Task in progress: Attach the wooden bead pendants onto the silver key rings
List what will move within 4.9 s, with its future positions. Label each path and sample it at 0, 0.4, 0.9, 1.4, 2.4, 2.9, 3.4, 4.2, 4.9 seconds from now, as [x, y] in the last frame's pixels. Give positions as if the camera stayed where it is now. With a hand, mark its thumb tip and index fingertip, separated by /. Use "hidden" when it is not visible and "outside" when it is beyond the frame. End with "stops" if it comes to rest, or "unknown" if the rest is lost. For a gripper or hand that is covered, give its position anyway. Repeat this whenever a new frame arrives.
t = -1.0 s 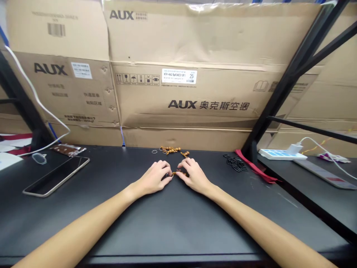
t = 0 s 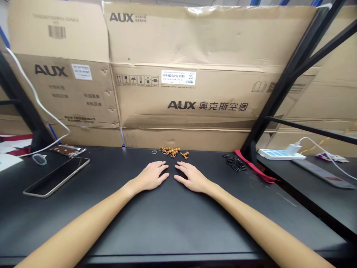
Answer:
wooden bead pendant: [185, 155] [185, 155] [185, 155] [185, 155] [183, 153] [179, 166] [177, 169] [176, 171] [174, 171]
silver key ring: [155, 152] [155, 152] [155, 152] [155, 152] [160, 158] [167, 168] [169, 170] stops
right hand: [176, 178]/[175, 167] [176, 178]/[175, 167] [176, 178]/[175, 167] [177, 174]/[176, 166] [185, 156]/[182, 149] [180, 167]/[179, 167] [179, 171]/[178, 170] [178, 174]/[178, 173] [176, 174]/[176, 172]

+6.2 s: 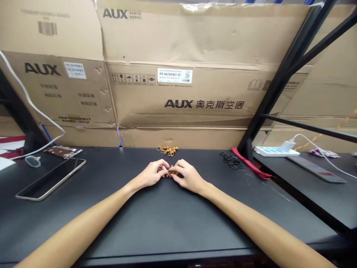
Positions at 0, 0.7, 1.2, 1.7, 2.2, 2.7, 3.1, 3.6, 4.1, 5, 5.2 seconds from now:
wooden bead pendant: [171, 171] [172, 172] [173, 171] [173, 172] [173, 171] [172, 172] [173, 170] [172, 172] [173, 170] [165, 152] [165, 152]
silver key ring: [168, 172] [169, 172] [169, 172] [169, 172] [169, 172] [169, 172] [169, 172] [169, 172] [169, 172] [158, 152] [158, 152]
left hand: [167, 171]/[169, 170] [168, 172]/[170, 172] [168, 172]/[166, 175] [168, 173]/[168, 176] [168, 174]/[169, 177] [169, 175]/[169, 177] [169, 174]/[169, 176] [170, 175]/[169, 177] [169, 173]/[169, 174] [165, 174]/[164, 163] [167, 180]/[167, 164]
right hand: [173, 174]/[169, 173] [175, 173]/[172, 171] [175, 173]/[174, 172] [175, 172]/[174, 171] [176, 171]/[174, 171] [173, 174]/[171, 173] [175, 171]/[174, 170] [173, 175]/[171, 173] [176, 168]/[176, 166] [175, 176]/[173, 163] [174, 178]/[171, 164]

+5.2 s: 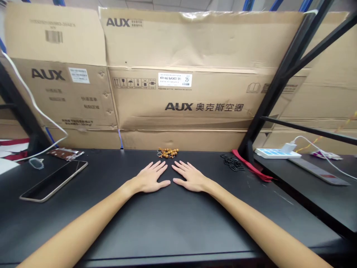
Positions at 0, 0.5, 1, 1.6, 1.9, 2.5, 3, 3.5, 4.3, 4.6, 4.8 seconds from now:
wooden bead pendant: [165, 154] [165, 154] [165, 154] [165, 154] [165, 154] [165, 154] [170, 168] [174, 174] stops
silver key ring: [159, 154] [159, 154] [159, 154] [159, 154] [159, 154] [159, 154] [172, 173] stops

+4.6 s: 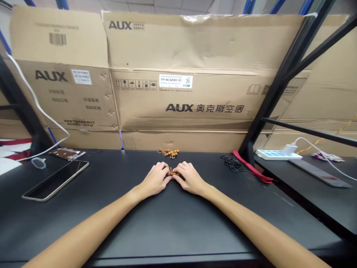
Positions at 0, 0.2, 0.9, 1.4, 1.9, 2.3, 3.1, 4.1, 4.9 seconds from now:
wooden bead pendant: [173, 173] [173, 173] [175, 172] [175, 170] [180, 166] [181, 164] [185, 160] stops
silver key ring: [170, 175] [170, 175] [171, 175] [170, 174] [163, 169] [160, 166] hidden [154, 163] [154, 163]
wooden bead pendant: hidden hidden hidden hidden [167, 153] [167, 153] [167, 153] [176, 175] [173, 177]
left hand: [171, 176]/[169, 178] [170, 174]/[170, 178] [172, 177]/[170, 178] [171, 176]/[171, 178] [167, 173]/[163, 170] [167, 173]/[161, 168] [173, 166]/[171, 159] [172, 179]/[171, 177] [171, 177]/[170, 180]
right hand: [174, 175]/[174, 175] [175, 174]/[175, 174] [175, 173]/[175, 173] [177, 171]/[177, 171] [184, 167]/[181, 165] [180, 171]/[179, 170] [179, 170]/[180, 167] [178, 174]/[175, 174] [174, 177]/[173, 177]

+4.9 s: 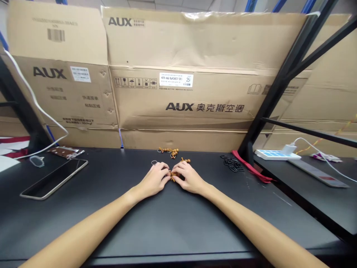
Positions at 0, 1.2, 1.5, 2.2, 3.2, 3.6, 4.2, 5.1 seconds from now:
wooden bead pendant: [174, 153] [174, 153] [174, 153] [175, 154] [172, 169] [174, 169] [175, 175] [174, 175]
silver key ring: [173, 157] [173, 157] [173, 157] hidden [169, 172] [171, 174] [173, 178] hidden
wooden bead pendant: [173, 176] [178, 169] [181, 164] [183, 162] hidden hidden hidden hidden
silver key ring: [170, 176] [169, 176] [162, 168] hidden hidden hidden hidden hidden
left hand: [171, 176]/[170, 179] [170, 177]/[170, 180] [160, 169]/[160, 170] [174, 162]/[176, 160] [172, 177]/[170, 175] [170, 175]/[170, 177] stops
right hand: [174, 176]/[172, 176] [180, 170]/[178, 170] [187, 166]/[182, 162] [185, 166]/[181, 166] [177, 167]/[176, 174] [179, 166]/[179, 173] [178, 176]/[173, 173] [176, 177]/[175, 177]

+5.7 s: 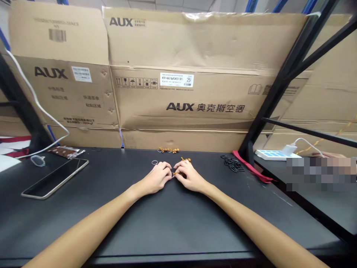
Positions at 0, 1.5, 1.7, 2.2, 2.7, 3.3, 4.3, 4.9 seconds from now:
wooden bead pendant: [173, 175] [173, 174] [173, 174] [173, 174] [174, 172] [179, 167] [181, 164] hidden
wooden bead pendant with key ring: [166, 150] [166, 150] [166, 150] [166, 150] [166, 150] [166, 150] [175, 156] [176, 178]
left hand: [171, 176]/[171, 179] [172, 176]/[171, 179] [173, 178]/[171, 180] [174, 177]/[171, 180] [171, 176]/[169, 179] [160, 167]/[158, 165] [170, 162]/[174, 163] [170, 175]/[177, 176]
right hand: [177, 175]/[177, 178] [176, 173]/[178, 177] [176, 173]/[178, 177] [175, 175]/[176, 179] [177, 173]/[177, 176] [180, 170]/[180, 168] [182, 167]/[180, 164] [181, 176]/[177, 174]

